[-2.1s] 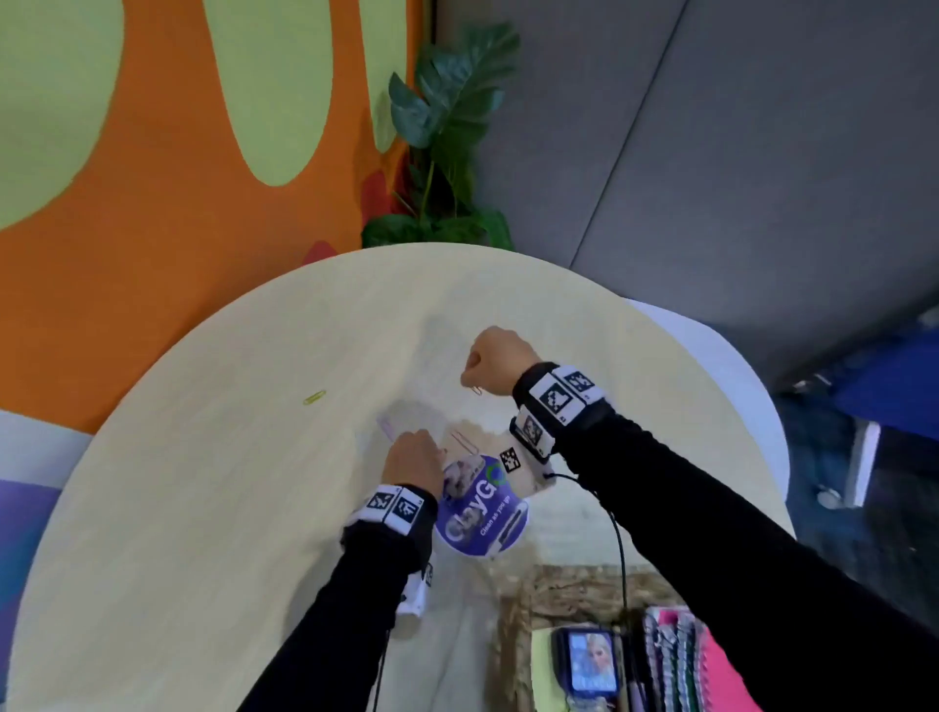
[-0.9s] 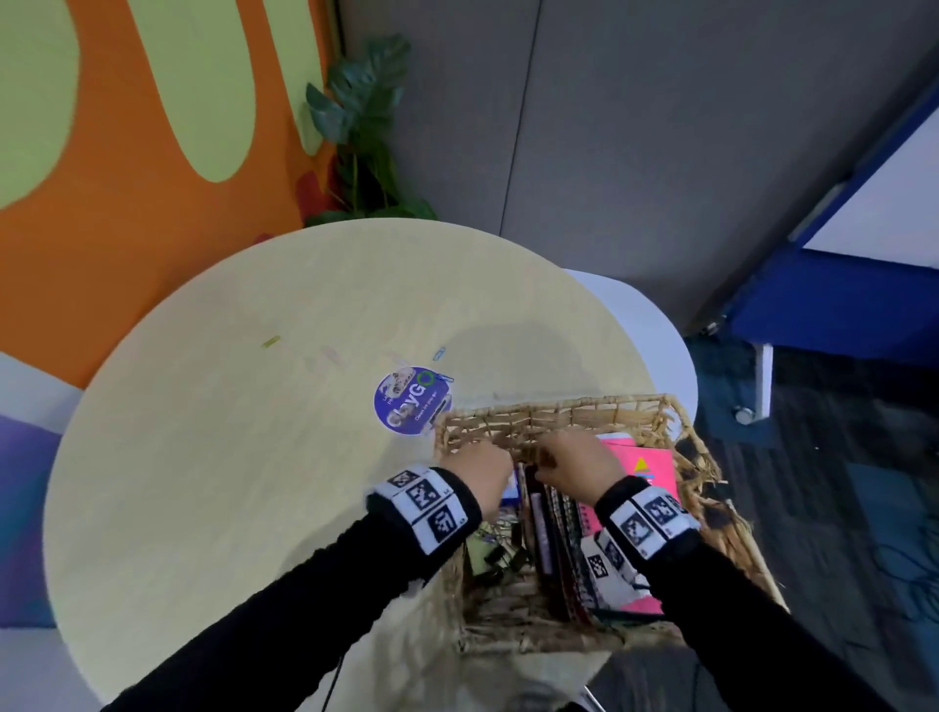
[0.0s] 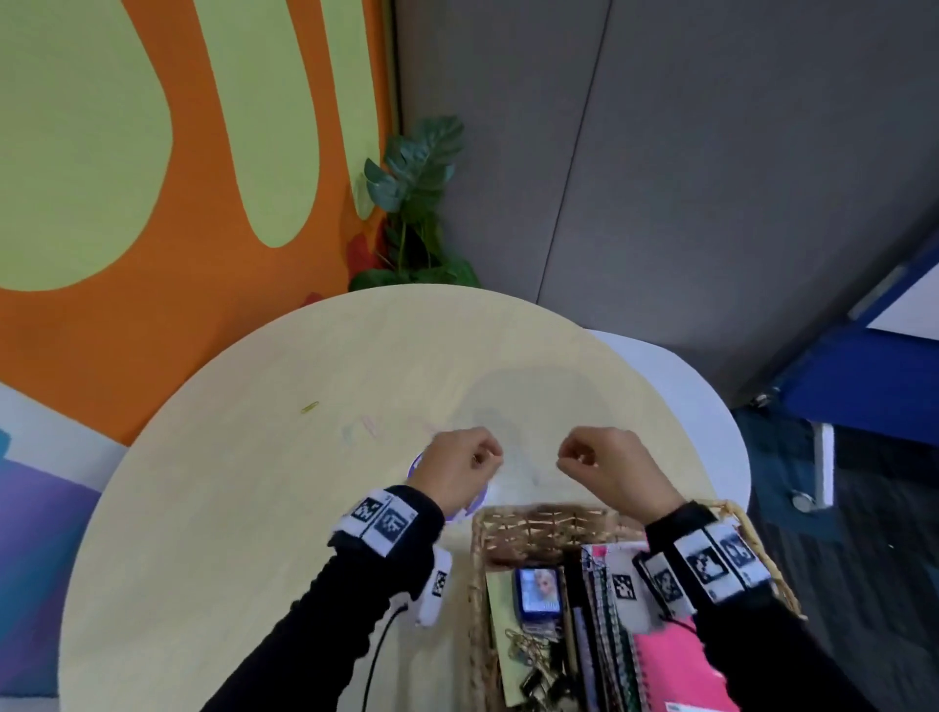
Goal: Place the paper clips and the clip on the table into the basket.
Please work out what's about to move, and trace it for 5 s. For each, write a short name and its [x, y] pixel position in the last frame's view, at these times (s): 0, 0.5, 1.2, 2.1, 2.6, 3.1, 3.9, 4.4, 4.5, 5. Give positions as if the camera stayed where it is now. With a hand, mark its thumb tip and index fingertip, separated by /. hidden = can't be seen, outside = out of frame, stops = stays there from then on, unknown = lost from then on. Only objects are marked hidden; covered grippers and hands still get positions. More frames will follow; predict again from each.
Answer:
blue paper clip: [477, 430] [477, 430] [477, 430] [477, 430] [477, 430] [477, 430] [508, 502] [537, 569] hidden hidden
pale blue paper clip: [348, 433] [348, 433] [348, 433] [348, 433] [348, 433] [348, 433] [357, 421] [364, 413] [365, 411] hidden
left hand: [496, 457]/[500, 456] [421, 433]/[424, 424] [432, 432]/[433, 432] [514, 548]/[523, 552] [542, 622]/[534, 637] [403, 458]/[405, 450] [348, 428]/[337, 437] [356, 419]/[347, 427] [367, 410]/[362, 408] [523, 594]/[519, 580]
right hand: [561, 463]/[561, 465] [475, 461]/[488, 443] [474, 438]/[487, 427] [558, 616]/[549, 609] [615, 599]/[615, 595] [508, 413]/[503, 406] [478, 419]/[484, 422] [540, 570]/[534, 569] [546, 609]/[546, 617] [547, 619]/[551, 610]

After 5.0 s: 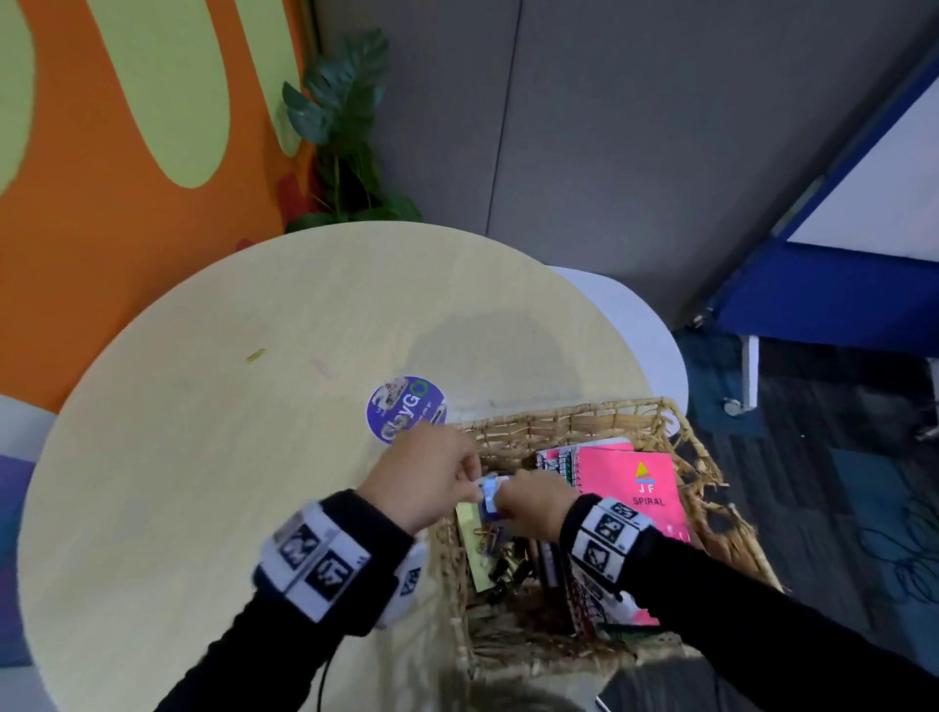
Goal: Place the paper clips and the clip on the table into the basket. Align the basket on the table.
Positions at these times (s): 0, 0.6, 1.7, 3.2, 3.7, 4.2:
left hand: [482, 491]/[478, 480] [503, 531]/[495, 533] [238, 389]/[242, 382] [457, 475]/[448, 466] [507, 520]/[512, 529] [502, 474]/[495, 460]
right hand: [508, 517]/[512, 510] [560, 503]/[560, 500] [327, 362]/[336, 364] [507, 520]/[501, 519] [588, 501]/[585, 492] [701, 526]/[693, 516]

